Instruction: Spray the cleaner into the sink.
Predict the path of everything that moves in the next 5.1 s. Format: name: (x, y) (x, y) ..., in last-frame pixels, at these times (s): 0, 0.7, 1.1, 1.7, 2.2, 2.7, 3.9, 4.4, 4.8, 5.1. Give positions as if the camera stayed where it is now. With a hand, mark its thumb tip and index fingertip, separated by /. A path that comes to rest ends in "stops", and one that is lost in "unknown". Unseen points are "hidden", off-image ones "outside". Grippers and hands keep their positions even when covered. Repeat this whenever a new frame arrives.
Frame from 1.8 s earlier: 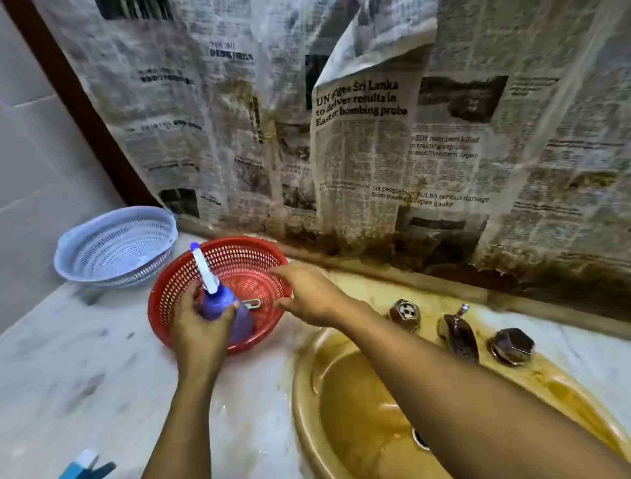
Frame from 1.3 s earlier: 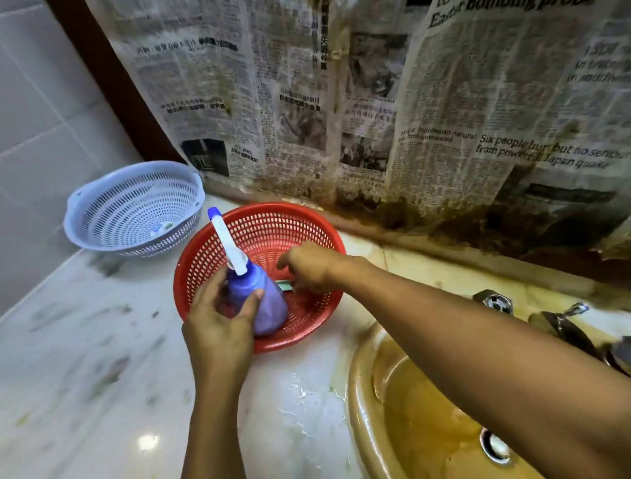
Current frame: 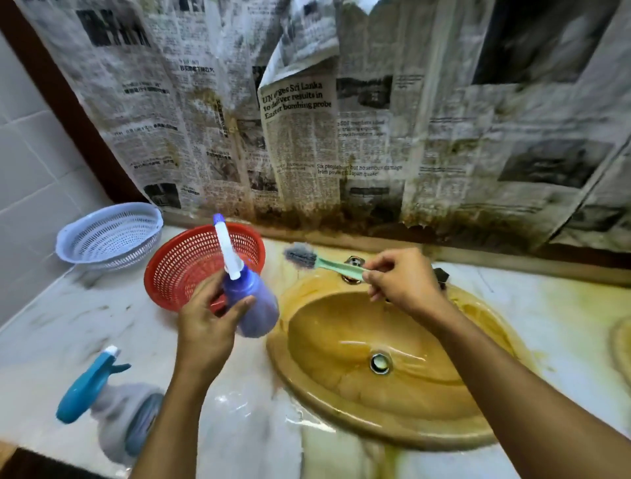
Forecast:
purple spray bottle: (248, 296) (205, 431) (202, 406) (347, 418) (567, 471) outside outside outside outside outside
green scrub brush: (330, 264) (292, 402) (260, 388) stops
left hand: (251, 300)/(236, 267) (208, 432)/(183, 397) (207, 411)/(190, 376) (342, 411)/(332, 369) (587, 453)/(556, 398) outside/(615, 434) outside outside outside outside
right hand: (366, 276)/(364, 273) (336, 414)/(324, 418) (305, 423)/(291, 420) (353, 446)/(357, 379) (605, 466)/(599, 424) outside (404, 462)/(410, 435) (429, 474)/(429, 435) (442, 478)/outside (409, 463)/(415, 444)

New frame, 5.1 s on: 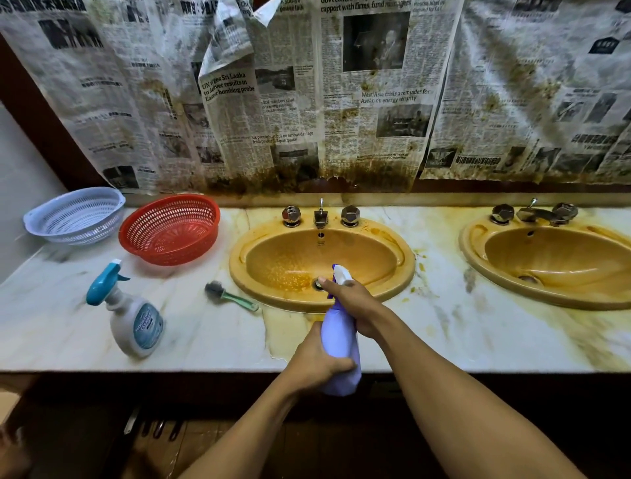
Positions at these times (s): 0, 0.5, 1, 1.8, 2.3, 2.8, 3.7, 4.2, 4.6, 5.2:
purple spray bottle: (340, 339) (323, 340) (331, 346) (325, 340) (345, 343) (390, 324) (371, 322) (353, 320) (351, 321) (353, 312)
left hand: (354, 363)/(338, 328) (336, 365)/(320, 332) (342, 370)/(330, 330) (332, 367)/(323, 330) (314, 309)/(319, 295) (387, 281)/(382, 280) (342, 277)/(347, 287) (320, 275)/(321, 285) (320, 272)/(321, 287) (332, 261)/(327, 277)
right hand: (319, 281)/(328, 284) (305, 282)/(312, 284) (326, 295)/(326, 297) (309, 286)/(324, 272) (331, 297)/(337, 314) (375, 341)/(375, 310) (363, 339)/(362, 313) (346, 337)/(343, 314) (342, 338)/(342, 315) (346, 325)/(349, 310)

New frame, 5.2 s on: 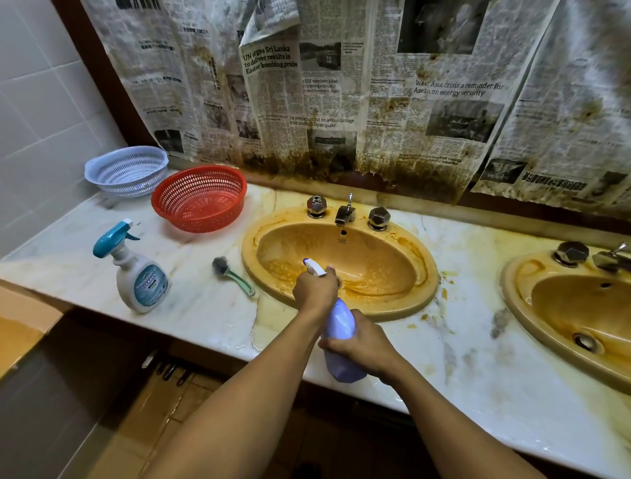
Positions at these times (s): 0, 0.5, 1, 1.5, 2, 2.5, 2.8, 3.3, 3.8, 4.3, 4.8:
purple spray bottle: (339, 327) (334, 319) (340, 325) (369, 371) (362, 393) (324, 370) (311, 353) (318, 358) (362, 406) (380, 423) (360, 378)
left hand: (331, 266)/(324, 282) (333, 258)/(325, 271) (346, 278)/(349, 285) (381, 313)/(379, 319) (378, 332)/(373, 337) (357, 321)/(347, 325) (342, 306)/(341, 314) (343, 311)/(343, 316) (385, 351)/(386, 355) (395, 360)/(390, 367) (372, 322)/(369, 331)
right hand: (320, 341)/(337, 323) (314, 327)/(333, 314) (316, 332)/(335, 318) (348, 368)/(395, 339) (332, 400)/(356, 380) (307, 378)/(321, 362) (278, 351)/(319, 345) (287, 358)/(321, 344) (340, 417)/(357, 386) (352, 440)/(370, 394) (333, 392)/(362, 368)

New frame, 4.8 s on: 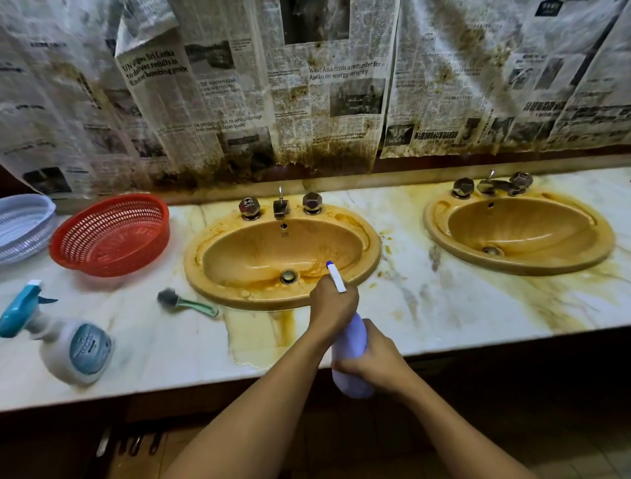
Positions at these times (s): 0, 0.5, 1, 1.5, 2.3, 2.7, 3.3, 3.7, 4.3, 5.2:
purple spray bottle: (351, 341) (308, 339) (306, 342) (310, 349) (317, 337) (346, 333) (385, 316) (375, 313) (387, 291) (374, 282)
left hand: (345, 289)/(345, 297) (313, 289)/(315, 294) (322, 294)/(328, 301) (326, 304)/(323, 300) (332, 291)/(340, 288) (359, 290)/(356, 288) (361, 265)/(366, 276) (345, 271)/(345, 279) (344, 266)/(344, 272) (334, 253)/(339, 261)
right hand: (333, 363)/(348, 334) (284, 349)/(311, 328) (286, 349)/(315, 331) (289, 354)/(321, 340) (294, 343)/(327, 330) (323, 336)/(348, 326) (378, 337)/(370, 314) (372, 331)/(361, 313) (396, 307)/(367, 290) (387, 294)/(353, 281)

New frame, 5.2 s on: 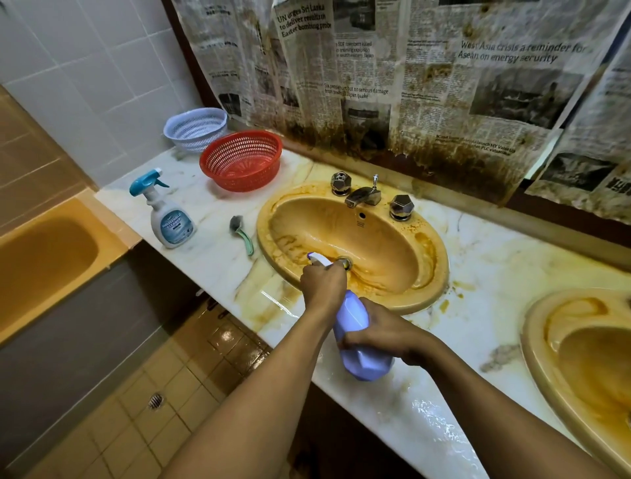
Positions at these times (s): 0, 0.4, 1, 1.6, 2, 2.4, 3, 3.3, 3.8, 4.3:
purple spray bottle: (353, 322) (364, 333) (403, 356) (403, 356) (398, 354) (398, 354) (402, 348) (403, 346) (407, 349) (409, 348)
left hand: (337, 266)/(337, 277) (345, 278)/(336, 283) (372, 296)/(354, 292) (376, 290)/(357, 288) (372, 276)/(366, 294) (371, 278)/(365, 293) (376, 277)/(370, 293) (381, 278)/(369, 292) (382, 283)/(373, 297) (386, 283)/(376, 294)
right hand: (342, 343)/(337, 306) (350, 351)/(346, 321) (402, 378)/(387, 352) (400, 380)/(385, 348) (396, 378)/(380, 347) (394, 379)/(378, 346) (399, 374)/(385, 341) (398, 374)/(387, 336) (402, 375)/(388, 338) (403, 374)/(393, 342)

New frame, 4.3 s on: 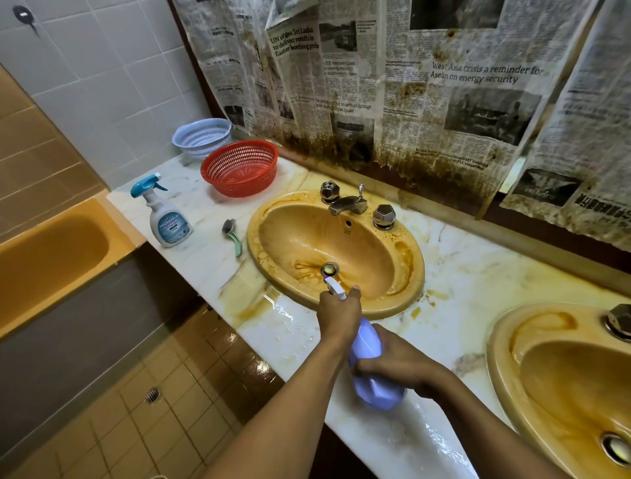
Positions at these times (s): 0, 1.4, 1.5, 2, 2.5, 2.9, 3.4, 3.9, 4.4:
purple spray bottle: (368, 350) (314, 352) (306, 343) (290, 295) (278, 258) (295, 250) (334, 313) (351, 300) (311, 279)
left hand: (354, 287)/(345, 297) (349, 301)/(338, 308) (337, 309)/(333, 304) (305, 285)/(316, 254) (293, 256)/(310, 224) (254, 247)/(270, 236) (241, 237)/(244, 237) (246, 239)/(247, 232) (246, 240)/(247, 232)
right hand: (354, 372)/(354, 343) (289, 355)/(311, 341) (281, 344)/(311, 333) (307, 283)/(335, 260) (278, 227)/(290, 211) (324, 205)/(320, 206) (321, 274)/(319, 284) (323, 270)/(329, 277) (288, 244)/(291, 253)

